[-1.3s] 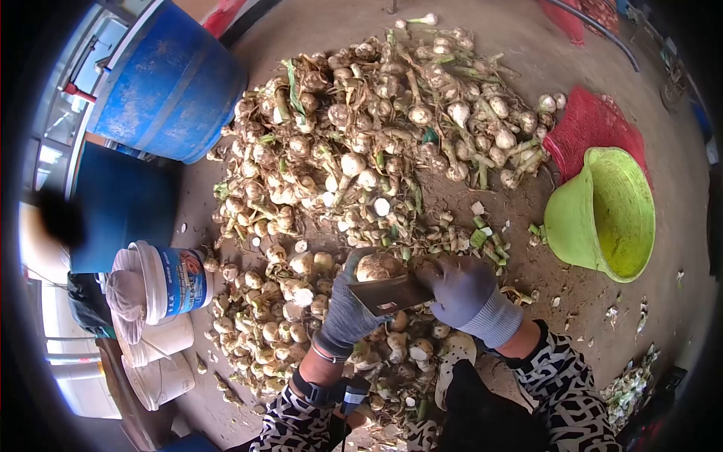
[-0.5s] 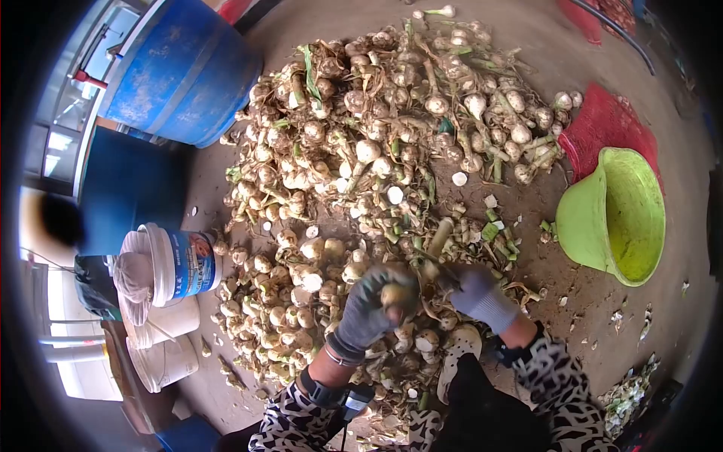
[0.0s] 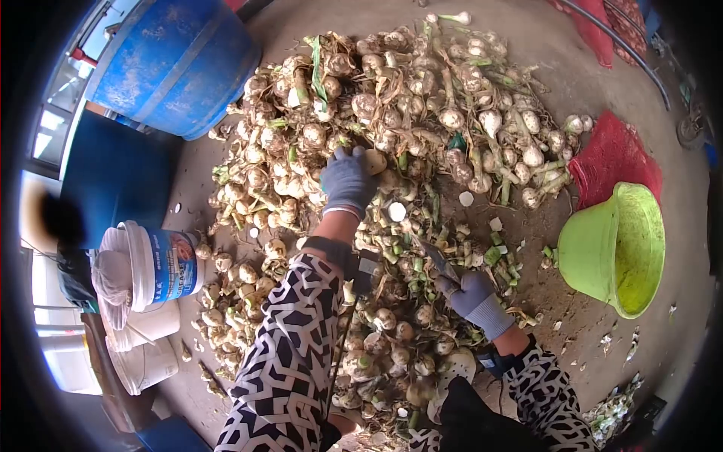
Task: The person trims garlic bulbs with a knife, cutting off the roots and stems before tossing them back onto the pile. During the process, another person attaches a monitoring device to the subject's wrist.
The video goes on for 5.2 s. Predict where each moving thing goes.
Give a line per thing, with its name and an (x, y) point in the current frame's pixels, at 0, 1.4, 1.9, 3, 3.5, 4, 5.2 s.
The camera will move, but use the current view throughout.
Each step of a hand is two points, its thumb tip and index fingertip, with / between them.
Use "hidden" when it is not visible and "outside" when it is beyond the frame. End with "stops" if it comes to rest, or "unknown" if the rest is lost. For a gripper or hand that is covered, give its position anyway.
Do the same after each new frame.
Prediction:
cleaver knife: (436, 260) (473, 280) (438, 301) (413, 289) (485, 250) (461, 294) (428, 285)
garlic bulb: (372, 162) (456, 334) (417, 339) hidden hidden hidden hidden
garlic bulb: hidden hidden hidden (410, 268) (448, 302) (415, 365) hidden
left hand: (372, 175)/(357, 154) (443, 341)/(427, 284) (403, 354)/(401, 336) (421, 304)/(398, 259) (446, 335)/(448, 278) (426, 367)/(437, 351) (431, 349)/(413, 305)
right hand: (439, 281)/(442, 279) (458, 304)/(449, 296) (438, 308)/(440, 305) (447, 295)/(451, 277) (461, 279)/(458, 279) (456, 300)/(455, 297) (447, 299)/(447, 289)

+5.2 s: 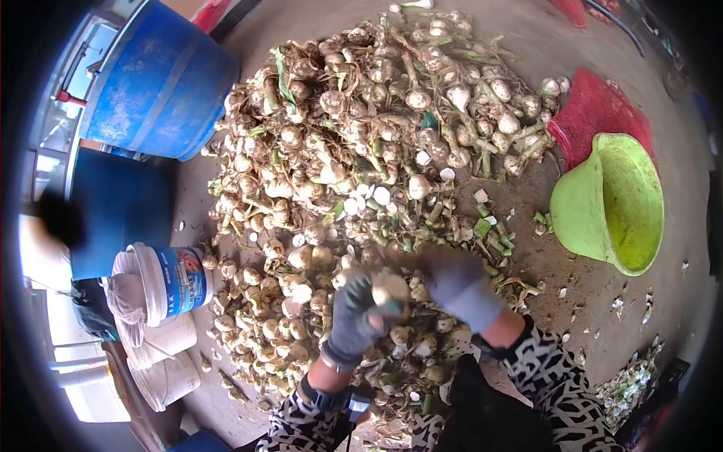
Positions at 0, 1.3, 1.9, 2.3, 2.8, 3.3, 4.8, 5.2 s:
cleaver knife: (409, 260) (396, 237) (457, 217) (433, 284) (410, 313) (418, 242) (437, 234) (422, 274)
garlic bulb: hidden (332, 241) (416, 258) (402, 268) (391, 287) (329, 310) hidden hidden
garlic bulb: hidden hidden hidden hidden hidden hidden (382, 290) (355, 341)
left hand: (408, 318)/(388, 277) (341, 249)/(337, 233) (422, 298)/(408, 238) (418, 312)/(398, 244) (427, 325)/(400, 267) (316, 269)/(305, 242) (393, 319)/(379, 258) (358, 353)/(364, 332)
right hand: (429, 272)/(428, 262) (400, 257)/(402, 252) (432, 254)/(424, 240) (444, 283)/(438, 262) (443, 292)/(433, 275) (423, 260)/(423, 255) (415, 277)/(410, 271) (420, 282)/(424, 278)

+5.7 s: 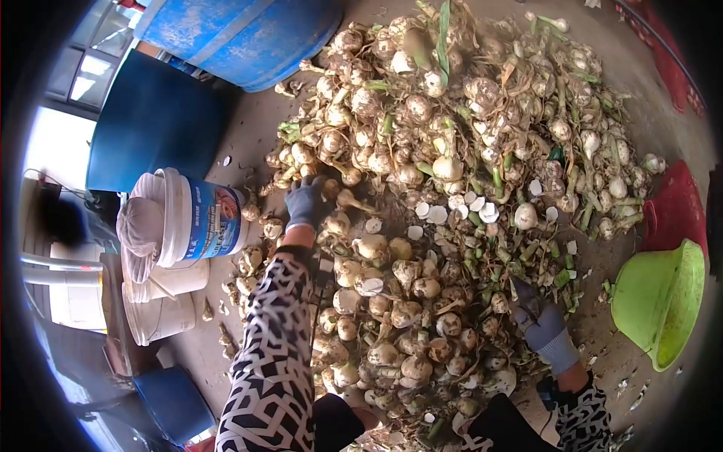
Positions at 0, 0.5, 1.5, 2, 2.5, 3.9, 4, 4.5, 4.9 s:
cleaver knife: (524, 296) (454, 317) (513, 317) (523, 286) (499, 285) (492, 334) (530, 287) (517, 292) (474, 302)
garlic bulb: (328, 189) (454, 285) (474, 365) hidden hidden hidden hidden hidden hidden
garlic bulb: hidden hidden hidden (377, 157) (427, 249) (482, 315) (491, 386) (396, 334) (396, 334)
garlic bulb: hidden hidden hidden hidden (421, 198) (421, 198) (421, 198) (408, 190) (446, 263)
left hand: (335, 199)/(324, 178) (464, 328)/(460, 261) (488, 382)/(490, 354) (387, 157)/(373, 149) (440, 259)/(439, 249) (505, 360)/(509, 311) (492, 382)/(510, 338) (418, 200)/(403, 167) (462, 297)/(444, 229)
right hand: (515, 309)/(516, 307) (496, 317)/(498, 293) (515, 328)/(513, 318) (516, 303)/(516, 297) (511, 300)/(512, 290) (521, 330)/(527, 304) (527, 305)/(531, 290) (516, 295)/(516, 293) (499, 317)/(502, 298)

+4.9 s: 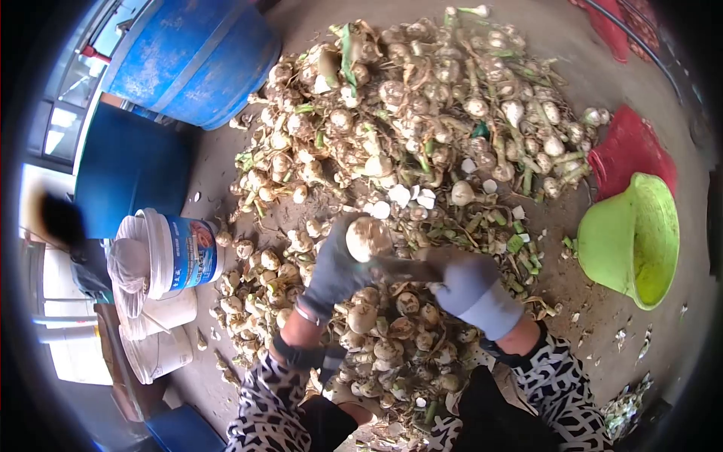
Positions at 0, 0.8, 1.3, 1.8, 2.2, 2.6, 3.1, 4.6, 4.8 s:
cleaver knife: (404, 269) (479, 248) (456, 291) (444, 263) (388, 268) (421, 290) (463, 273) (445, 290) (492, 236)
garlic bulb: (368, 238) (447, 311) (402, 327) (386, 294) (386, 294) hidden hidden hidden hidden
garlic bulb: hidden hidden hidden (294, 189) (364, 238) (422, 264) (441, 306) hidden hidden
garlic bulb: hidden hidden hidden hidden hidden hidden hidden (428, 270) (460, 330)
left hand: (392, 267)/(364, 212) (457, 364)/(457, 283) (411, 346)/(426, 320) (309, 198)/(297, 183) (375, 269)/(362, 216) (430, 301)/(423, 254) (437, 321)/(468, 321) (461, 317)/(447, 262) (462, 381)/(489, 296)
right hand: (432, 279)/(430, 262) (478, 272)/(477, 273) (461, 291)/(460, 285) (441, 278)/(443, 277) (426, 275)/(421, 254) (461, 276)/(460, 263) (474, 279)/(469, 273) (473, 277)/(475, 266) (491, 266)/(492, 264)

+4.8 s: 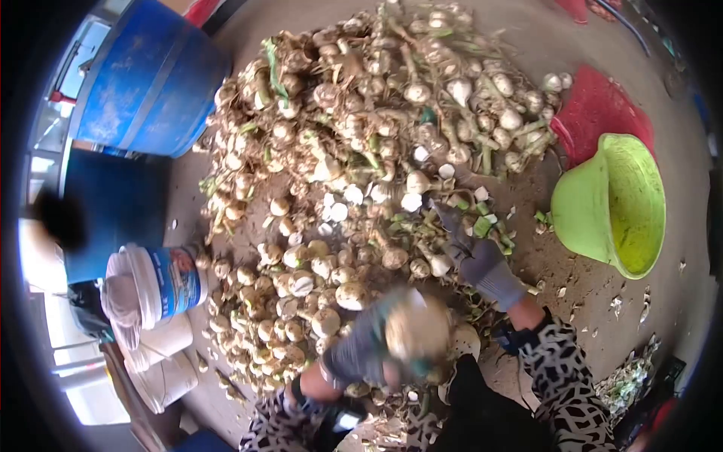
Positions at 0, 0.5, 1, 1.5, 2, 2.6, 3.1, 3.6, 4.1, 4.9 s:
cleaver knife: (450, 224) (446, 265) (396, 249) (357, 290) (424, 245) (426, 277) (420, 237) (442, 238) (429, 244) (416, 312)
garlic bulb: (417, 328) (388, 304) (354, 319) hidden hidden hidden hidden hidden hidden hidden
garlic bulb: (279, 207) (279, 207) (277, 206) (342, 264) (389, 307) (369, 341) hidden hidden hidden hidden
garlic bulb: (328, 169) (328, 169) (328, 169) (328, 169) (328, 169) (328, 169) (326, 173) (356, 297) (381, 272) (401, 294)
left hand: (400, 385)/(430, 294) (381, 336)/(396, 292) (291, 209)/(270, 196) (365, 295)/(343, 241) (407, 329)/(394, 276) (386, 353)/(397, 322) (341, 174)/(323, 166) (368, 309)/(371, 272) (406, 294)/(373, 236) (429, 338)/(416, 290)
right hand: (452, 255)/(453, 253) (435, 278)/(439, 274) (398, 273)/(403, 275) (397, 281)/(388, 263) (435, 262)/(430, 255) (428, 280)/(431, 275) (419, 256)/(418, 251) (437, 259)/(437, 254) (410, 286)/(406, 279) (433, 300)/(431, 279)

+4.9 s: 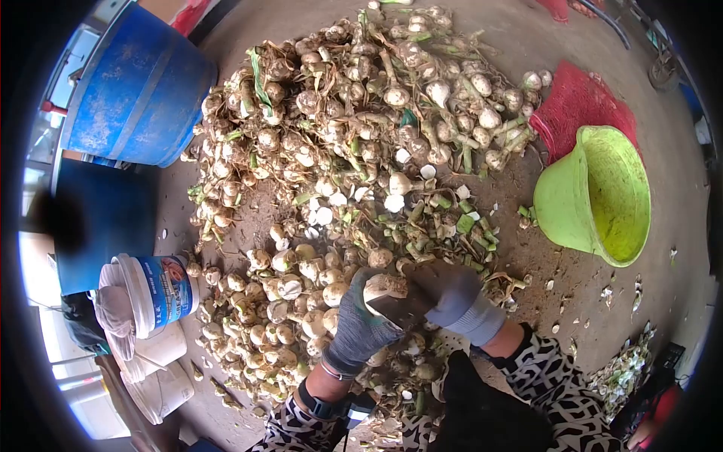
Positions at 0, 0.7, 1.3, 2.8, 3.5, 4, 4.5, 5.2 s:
cleaver knife: (401, 307) (444, 213) (371, 288) (414, 244) (395, 279) (434, 254) (438, 233) (413, 235)
garlic bulb: (385, 290) (419, 311) hidden hidden hidden hidden hidden hidden
garlic bulb: hidden (318, 180) (359, 266) hidden hidden hidden hidden hidden
garlic bulb: hidden hidden hidden (304, 180) (372, 280) (373, 292) (418, 325) hidden
garlic bulb: hidden hidden hidden hidden hidden hidden (335, 181) (396, 240)
left hand: (415, 332)/(399, 286) (336, 192)/(320, 177) (385, 298)/(353, 246) (313, 197)/(306, 187) (391, 323)/(375, 258) (378, 307)/(379, 268) (348, 190)/(326, 175) (368, 270)/(370, 243)
right hand: (418, 295)/(415, 275) (435, 234)/(433, 233) (408, 289)/(397, 259) (414, 259)/(412, 257) (422, 265)/(419, 253) (417, 277)/(412, 266) (434, 254)/(447, 258) (419, 248)/(412, 228)

